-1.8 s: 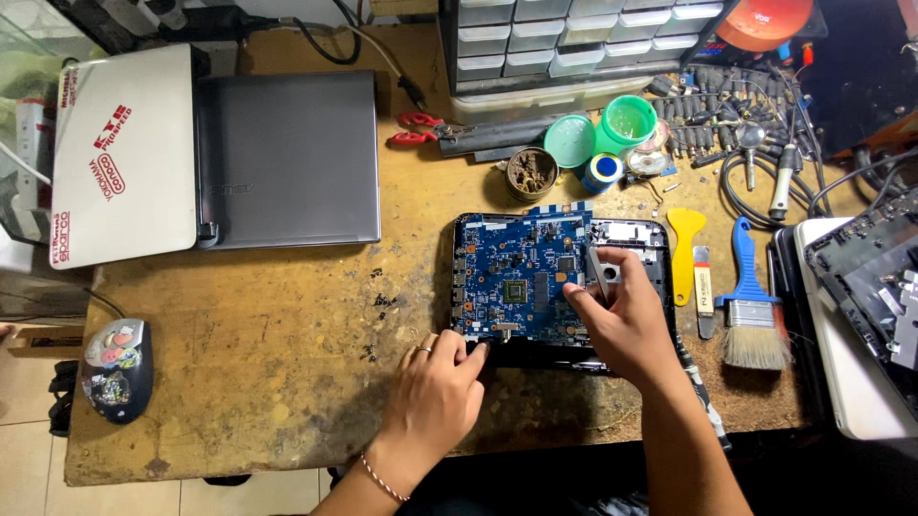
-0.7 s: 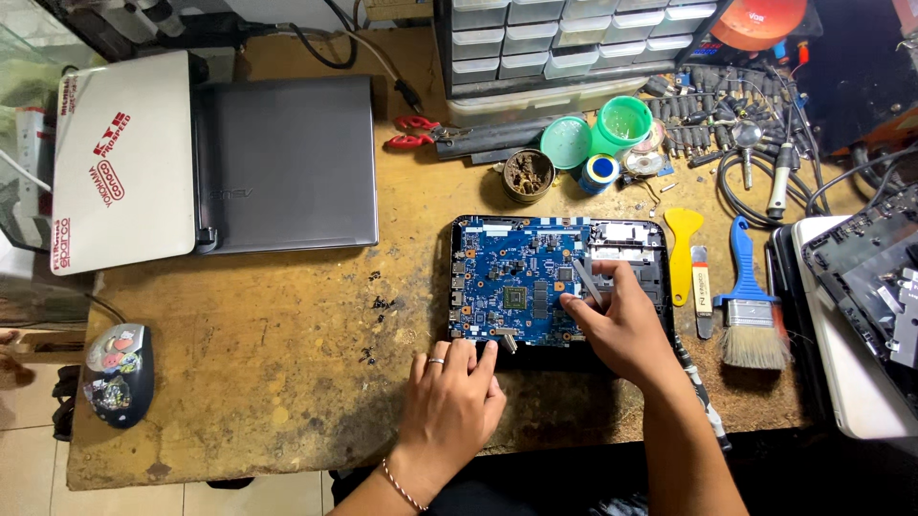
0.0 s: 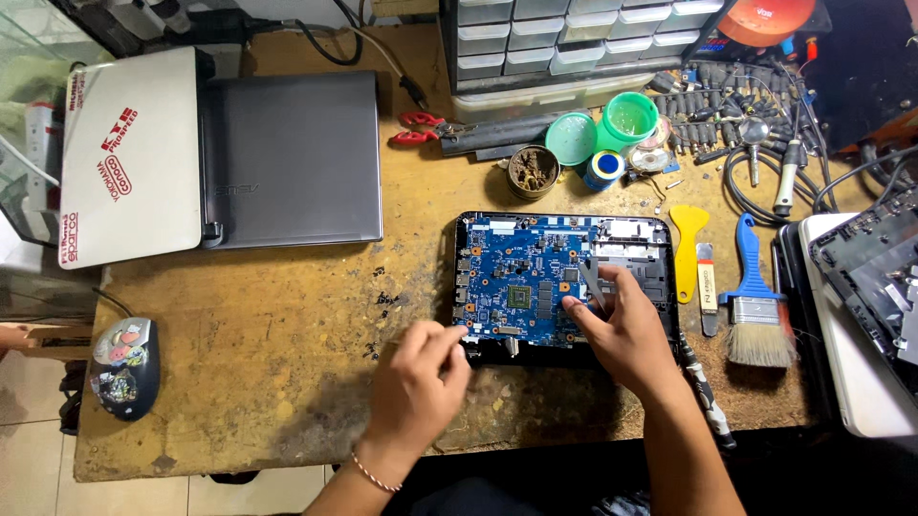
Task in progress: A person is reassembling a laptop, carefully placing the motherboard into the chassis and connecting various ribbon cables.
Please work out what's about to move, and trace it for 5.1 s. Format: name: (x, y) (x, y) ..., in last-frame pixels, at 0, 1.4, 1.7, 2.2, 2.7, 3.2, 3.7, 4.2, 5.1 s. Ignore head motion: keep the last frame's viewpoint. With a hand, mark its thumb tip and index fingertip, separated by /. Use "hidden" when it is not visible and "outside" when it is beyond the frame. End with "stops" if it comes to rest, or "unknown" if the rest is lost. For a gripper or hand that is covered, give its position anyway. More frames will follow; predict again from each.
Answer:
left hand: (461, 351)/(464, 330) (446, 331)/(449, 305) (439, 329)/(448, 304) (440, 331)/(447, 306) (449, 328)/(446, 301) (435, 324)/(444, 301) (441, 331)/(443, 300) (463, 342)/(448, 298) (452, 340)/(446, 313)
right hand: (566, 303)/(586, 281) (567, 313)/(593, 279) (567, 304)/(590, 271) (566, 309)/(589, 280) (568, 306)/(586, 283) (553, 294)/(577, 273) (552, 301)/(587, 307) (552, 302)/(587, 309) (554, 302)/(592, 294)

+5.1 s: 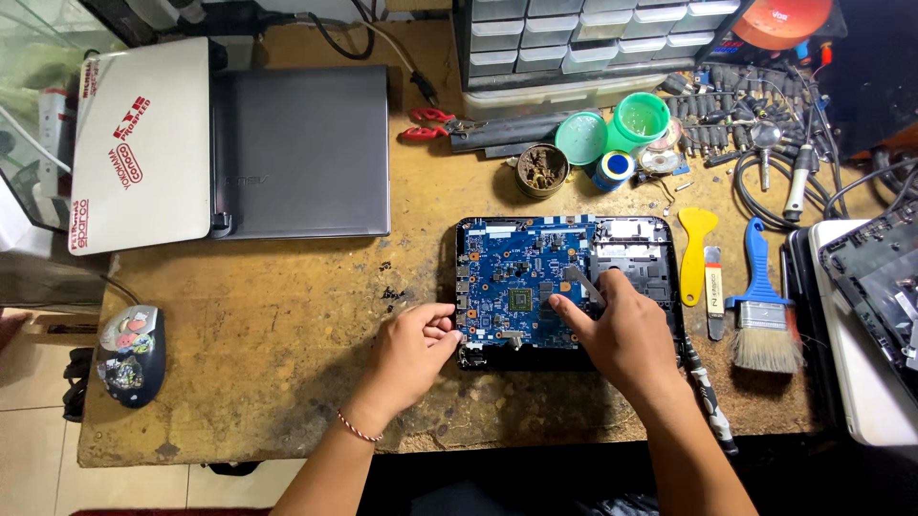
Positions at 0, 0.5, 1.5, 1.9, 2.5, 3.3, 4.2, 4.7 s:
metal tweezers: (588, 290) (586, 284) (579, 282) (577, 287) (566, 286) (565, 303) (481, 309) (480, 298)
left hand: (456, 338)/(451, 310) (455, 298)/(449, 263) (454, 289)/(451, 266) (474, 309)/(448, 252) (477, 307)/(451, 252) (510, 296)/(523, 258) (452, 355)/(469, 302) (454, 338)/(471, 292)
right hand: (559, 302)/(597, 296) (560, 303)/(595, 249) (555, 298)/(587, 254) (555, 298)/(584, 257) (549, 298)/(584, 263) (551, 329)/(562, 283) (477, 356)/(491, 303) (477, 343)/(495, 305)

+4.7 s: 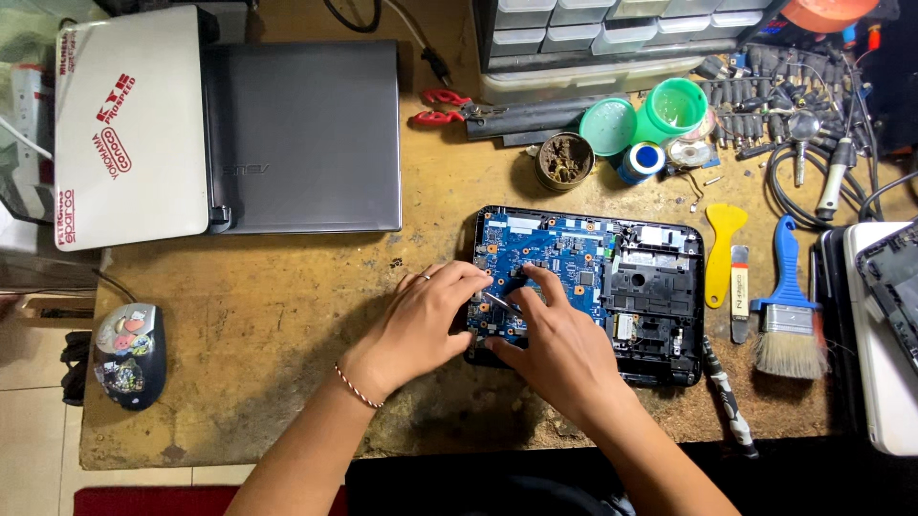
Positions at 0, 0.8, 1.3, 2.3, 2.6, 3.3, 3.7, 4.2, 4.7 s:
metal tweezers: (501, 302) (686, 309) (728, 297) (728, 307) stops
ribbon cable with silver connector: hidden (486, 341) (528, 337) (523, 339) (524, 337) (523, 336) stops
left hand: (469, 340)/(487, 290) (476, 346)/(486, 333) (510, 351)/(525, 336) (503, 357)/(516, 345) (503, 362)/(517, 344) (501, 357)/(511, 344) (500, 363)/(512, 342) (498, 354)/(507, 337) (505, 332)/(502, 337)
right hand: (494, 347)/(513, 306) (679, 319)/(684, 307) (718, 296)/(729, 287) (536, 349)/(534, 343) (536, 343)/(530, 331) (531, 349)/(528, 335) (536, 349)/(537, 332) (534, 344)/(530, 332) (538, 341)/(534, 336)

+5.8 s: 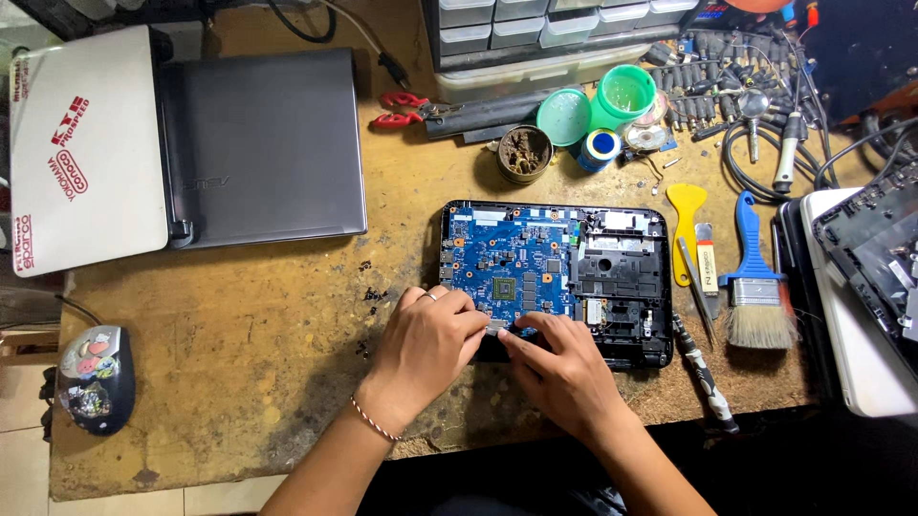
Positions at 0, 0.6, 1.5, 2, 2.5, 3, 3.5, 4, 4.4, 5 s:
left hand: (482, 332)/(482, 330) (480, 330)/(478, 329) (481, 321)/(474, 330) (481, 321)/(474, 325) (480, 324)/(476, 324) (471, 327)/(472, 321) (473, 324)/(476, 309) (478, 318)/(474, 301) (477, 330)/(478, 298) (489, 341)/(483, 338)
right hand: (512, 351)/(500, 334) (514, 353)/(504, 331) (508, 332)/(517, 332) (504, 335)/(517, 331) (503, 329)/(516, 326) (495, 329)/(501, 322) (499, 320)/(501, 314) (493, 329)/(503, 325) (531, 334)/(538, 314) (713, 306)/(715, 312)

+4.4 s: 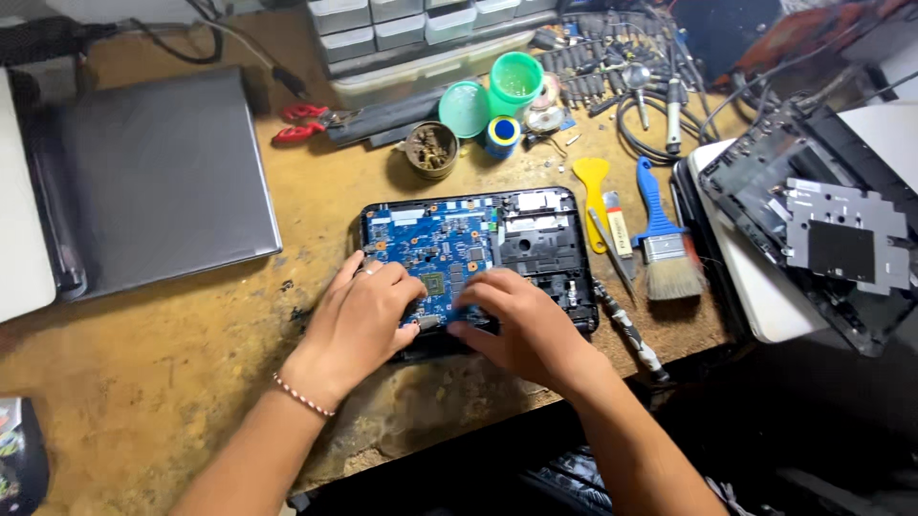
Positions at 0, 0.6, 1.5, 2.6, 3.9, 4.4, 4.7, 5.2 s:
metal tweezers: (610, 249) (619, 243) (470, 333) (458, 331) (647, 228) (611, 222) (621, 215) (617, 234)
left hand: (414, 331)/(410, 299) (424, 340)/(417, 338) (416, 347)/(413, 346) (420, 347)/(418, 346) (434, 351)/(434, 329) (443, 328)/(435, 329) (441, 326)/(432, 328) (488, 322)/(487, 310)
right hand: (462, 326)/(465, 305) (629, 270)/(632, 275) (470, 341)/(461, 331) (448, 332)/(442, 326) (641, 235)/(638, 217) (606, 232)/(613, 203) (613, 219)/(623, 198) (550, 288)/(549, 257)

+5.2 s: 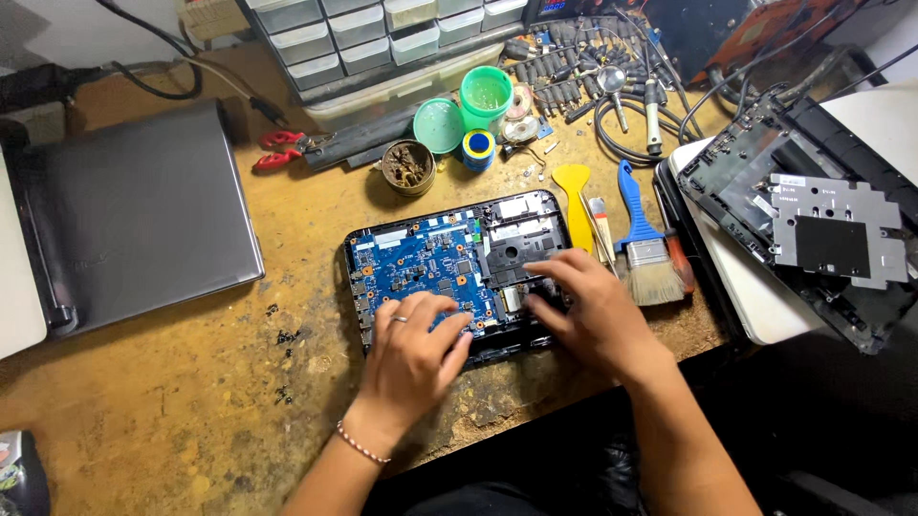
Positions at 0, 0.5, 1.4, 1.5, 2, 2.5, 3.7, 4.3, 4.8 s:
camouflage-patterned screwdriver: hidden hidden hidden hidden hidden hidden (588, 298) (419, 320) (424, 319)
left hand: (468, 337)/(466, 324) (497, 344)/(497, 307) (496, 346)/(491, 305) (496, 347)/(491, 305) (501, 346)/(500, 296) (506, 352)/(512, 312) (317, 358)/(314, 338) (256, 395)/(263, 382) (268, 401)/(268, 400)
right hand: (531, 298)/(529, 267) (518, 312)/(517, 290) (523, 297)/(516, 289) (523, 298)/(516, 289) (519, 299)/(516, 289) (528, 295)/(517, 287) (584, 315)/(593, 298) (443, 342)/(445, 318) (445, 324)/(451, 311)

